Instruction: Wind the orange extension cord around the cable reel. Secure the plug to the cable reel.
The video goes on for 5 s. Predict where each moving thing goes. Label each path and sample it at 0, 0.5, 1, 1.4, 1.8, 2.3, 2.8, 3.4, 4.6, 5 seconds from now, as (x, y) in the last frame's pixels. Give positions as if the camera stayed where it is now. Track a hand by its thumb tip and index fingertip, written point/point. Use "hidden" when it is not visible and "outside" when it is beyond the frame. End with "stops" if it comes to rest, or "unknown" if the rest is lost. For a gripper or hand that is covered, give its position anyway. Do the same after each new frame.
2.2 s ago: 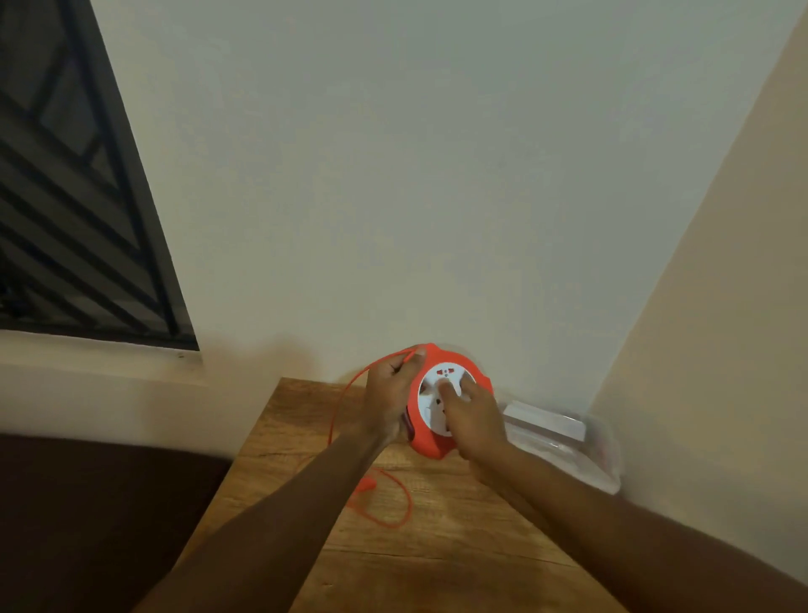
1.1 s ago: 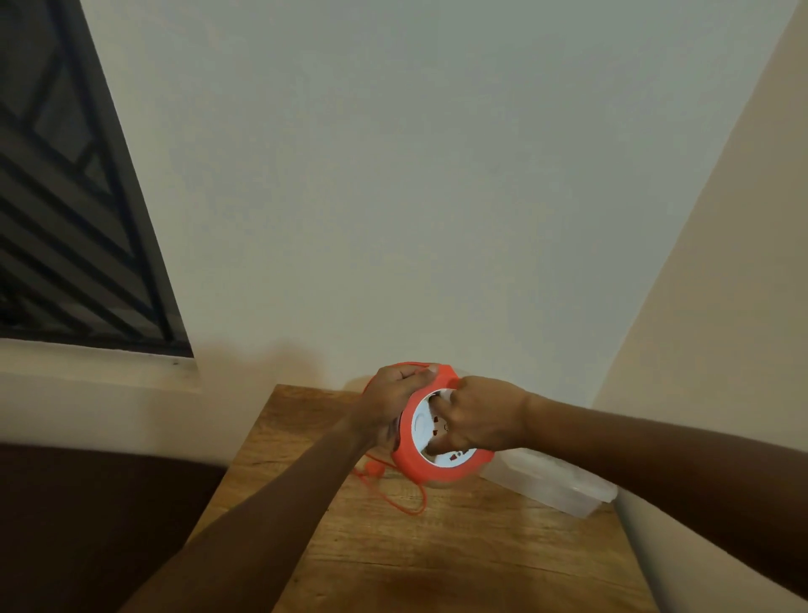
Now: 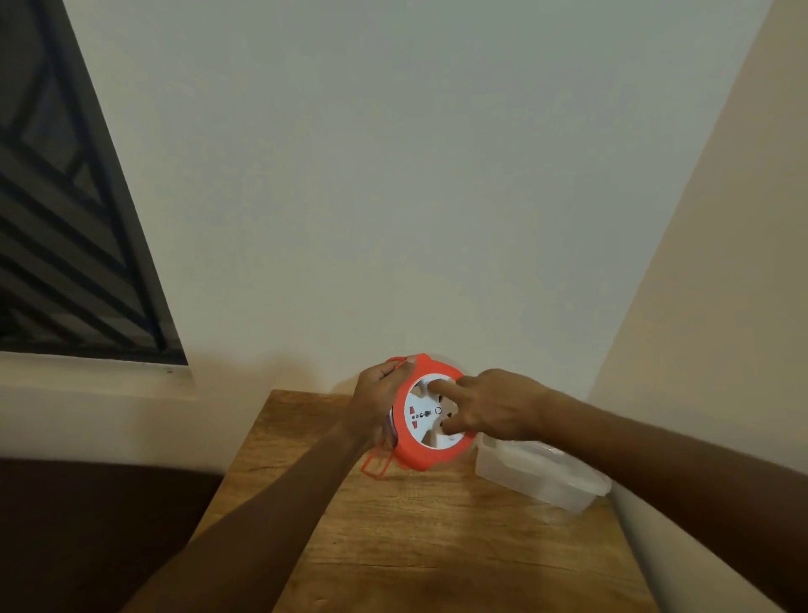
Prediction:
orange and white extension cord reel: (433, 412) (436, 424) (435, 395) (437, 397) (430, 401) (434, 402) (432, 393) (429, 398) (448, 425) (445, 412)
left hand: (411, 361)/(424, 365) (417, 368)/(432, 381) (405, 350)/(412, 347) (405, 352)/(377, 334) (405, 353)/(388, 334) (410, 353)/(398, 334) (404, 348)/(394, 334) (401, 356)/(400, 349) (443, 368)/(435, 346) (437, 357)/(433, 339)
right hand: (473, 421)/(439, 420) (473, 434)/(420, 441) (423, 415)/(415, 364) (424, 381)/(442, 368) (461, 419)/(420, 404) (467, 413)/(416, 400) (439, 408)/(407, 372) (423, 401)/(434, 399) (418, 354)/(414, 342) (428, 311)/(436, 330)

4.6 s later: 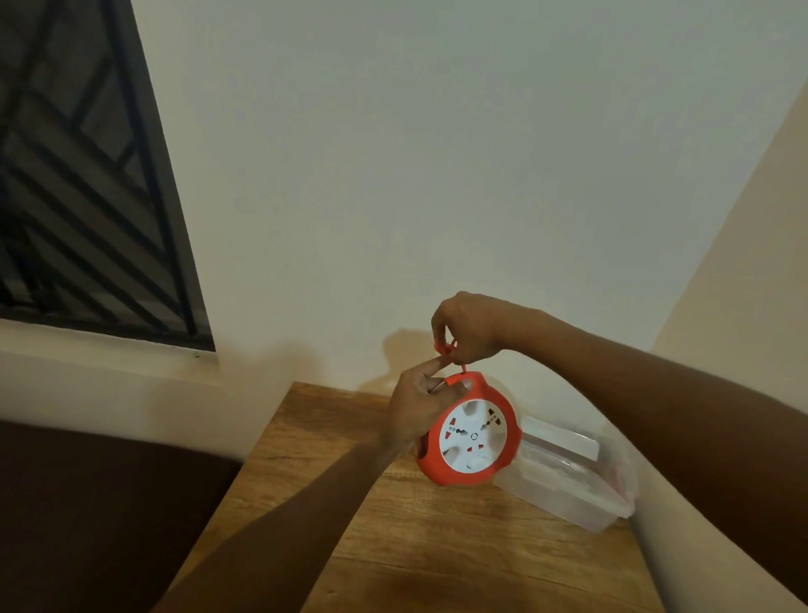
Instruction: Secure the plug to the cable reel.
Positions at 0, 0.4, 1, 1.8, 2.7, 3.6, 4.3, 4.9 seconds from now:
orange and white extension cord reel: (470, 431) (467, 418) (467, 435) (454, 441) (450, 442) (440, 438) (455, 433) (462, 434)
left hand: (468, 373)/(461, 350) (463, 361)/(459, 343) (470, 381)/(446, 357) (459, 392)/(441, 373) (449, 392)/(443, 385) (436, 389)/(426, 379) (436, 379)/(419, 356) (441, 379)/(431, 361)
right hand: (443, 356)/(439, 344) (456, 314)/(463, 334) (440, 351)/(453, 351) (438, 380)/(428, 366) (432, 387)/(424, 361) (481, 349)/(467, 352) (461, 419)/(442, 405) (495, 452)/(440, 443)

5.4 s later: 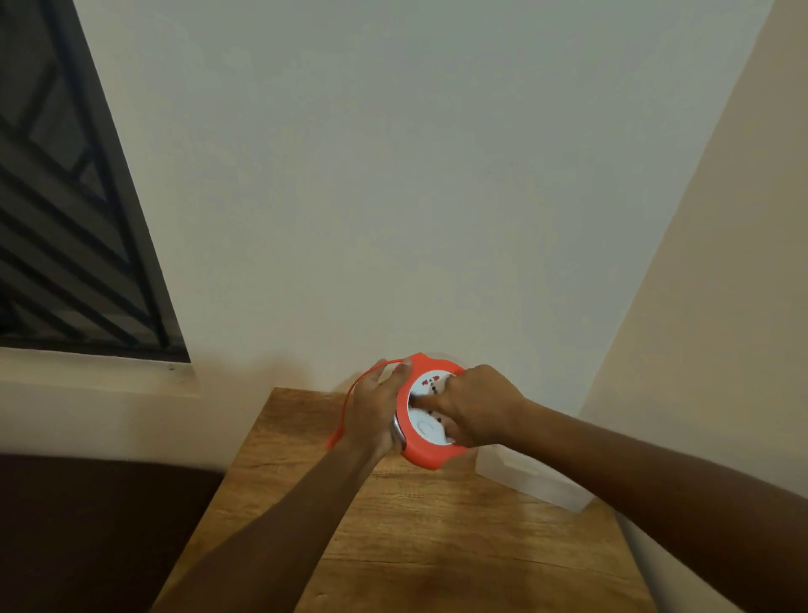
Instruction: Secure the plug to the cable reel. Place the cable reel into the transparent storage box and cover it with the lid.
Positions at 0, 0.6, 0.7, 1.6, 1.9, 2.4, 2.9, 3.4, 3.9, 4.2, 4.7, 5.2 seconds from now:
orange and white extension cord reel: (434, 409) (427, 399) (423, 402) (429, 419) (428, 426) (419, 419) (403, 415) (356, 458) (341, 471) (335, 470) (329, 465) (329, 465)
transparent storage box: (533, 476) (533, 476) (533, 476) (533, 476) (533, 476) (533, 476) (533, 476) (533, 476) (533, 476) (533, 476) (533, 476) (621, 408)
left hand: (409, 362)/(400, 363) (392, 357)/(395, 358) (390, 357)/(396, 360) (404, 366)/(415, 374) (407, 372)/(418, 381) (397, 367)/(405, 368) (374, 377)/(384, 381) (329, 458)/(333, 449) (309, 469)/(312, 453) (303, 470)/(301, 456) (428, 418)/(429, 414) (498, 434)/(492, 427)
right hand: (439, 426)/(406, 393) (429, 415)/(431, 373) (447, 423)/(407, 395) (469, 429)/(412, 439) (464, 439)/(411, 449) (437, 440)/(401, 425) (424, 408)/(439, 395) (382, 454)/(394, 442) (374, 475)/(374, 452) (367, 476)/(366, 456) (506, 505)/(499, 495) (614, 472)/(607, 488)

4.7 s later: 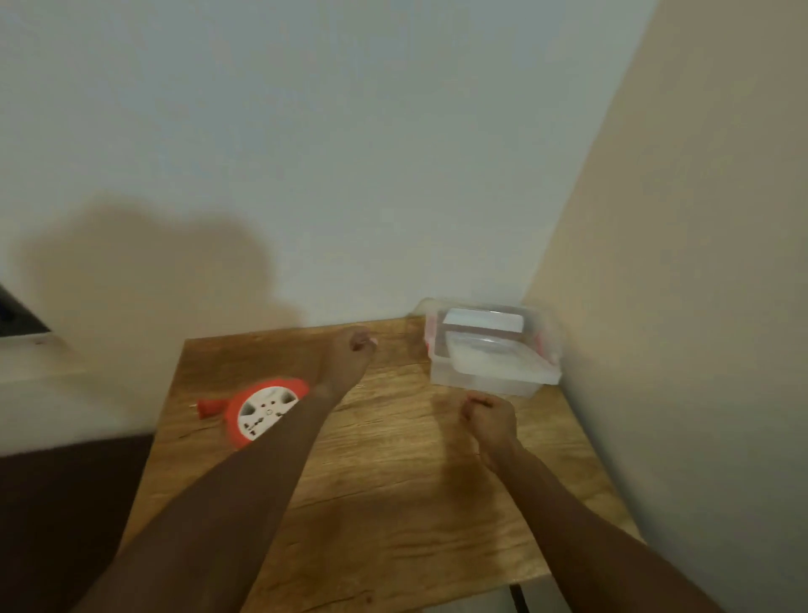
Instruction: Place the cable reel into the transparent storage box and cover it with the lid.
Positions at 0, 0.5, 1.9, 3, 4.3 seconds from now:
orange and white extension cord reel: (268, 412) (268, 412) (268, 412) (287, 414) (417, 360)
transparent storage box: (490, 348) (502, 346) (411, 395) (402, 394) (402, 394)
transparent box lid: (500, 358) (500, 358) (427, 531) (430, 525) (430, 525)
left hand: (373, 343)/(373, 338) (449, 344)/(441, 336) (342, 416)/(340, 404) (271, 425)/(232, 415) (370, 385)/(375, 376)
right hand: (463, 412)/(455, 405) (565, 364)/(558, 378) (472, 467)/(473, 476) (278, 459)/(294, 423) (438, 357)/(449, 344)

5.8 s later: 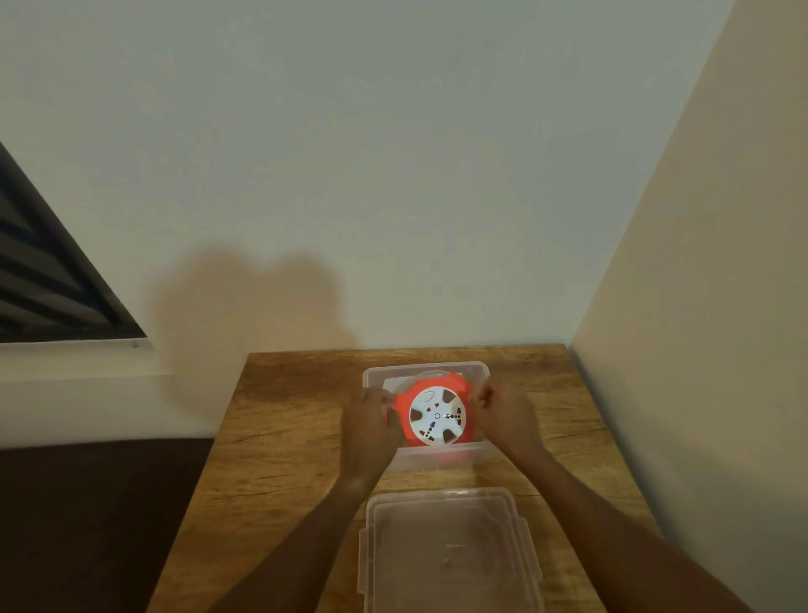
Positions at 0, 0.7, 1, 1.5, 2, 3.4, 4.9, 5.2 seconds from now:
transparent box lid: (449, 554) (438, 528) (436, 407) (442, 371) (432, 407) stops
left hand: (395, 408)/(392, 399) (346, 494)/(347, 489) (326, 376)/(336, 370) (355, 365)/(347, 348) (360, 420)/(357, 398) (375, 420)/(380, 419) (369, 417)/(376, 411) (369, 417)/(376, 408)
right hand: (476, 394)/(478, 402) (519, 506)/(512, 499) (519, 391)/(517, 376) (514, 364)/(517, 348) (494, 413)/(495, 389) (491, 420)/(487, 421) (498, 409)/(487, 403) (493, 406)/(487, 400)

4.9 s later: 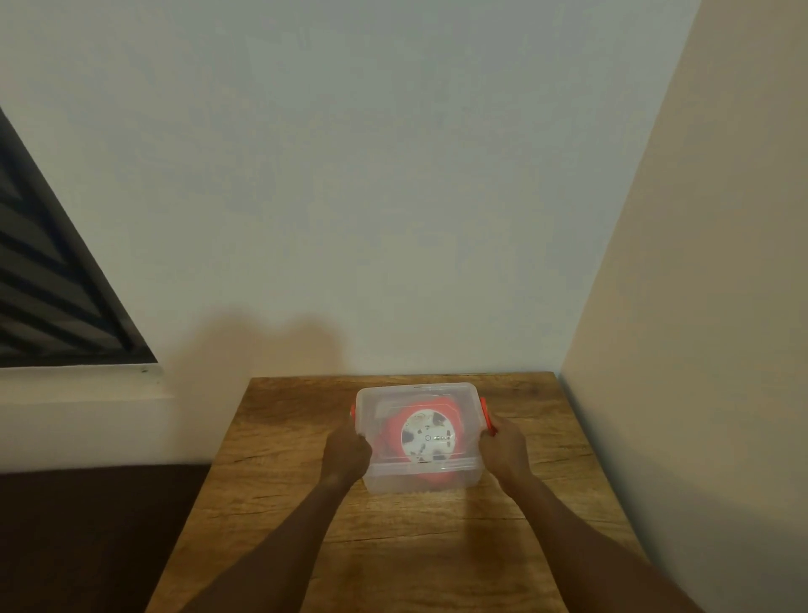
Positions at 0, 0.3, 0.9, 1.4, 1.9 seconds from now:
orange and white extension cord reel: (427, 436) (427, 436) (428, 438) (495, 404) (527, 375)
transparent storage box: (420, 444) (421, 444) (420, 444) (487, 407) (527, 373)
transparent box lid: (420, 426) (421, 426) (421, 428) (488, 396) (523, 366)
left hand: (360, 437)/(367, 431) (360, 436)/(368, 428) (366, 440)/(356, 413) (427, 408)/(437, 389) (471, 372)/(473, 358)
right hand: (484, 431)/(473, 425) (479, 428)/(474, 422) (480, 425)/(476, 409) (565, 406)/(557, 374) (588, 373)/(575, 360)

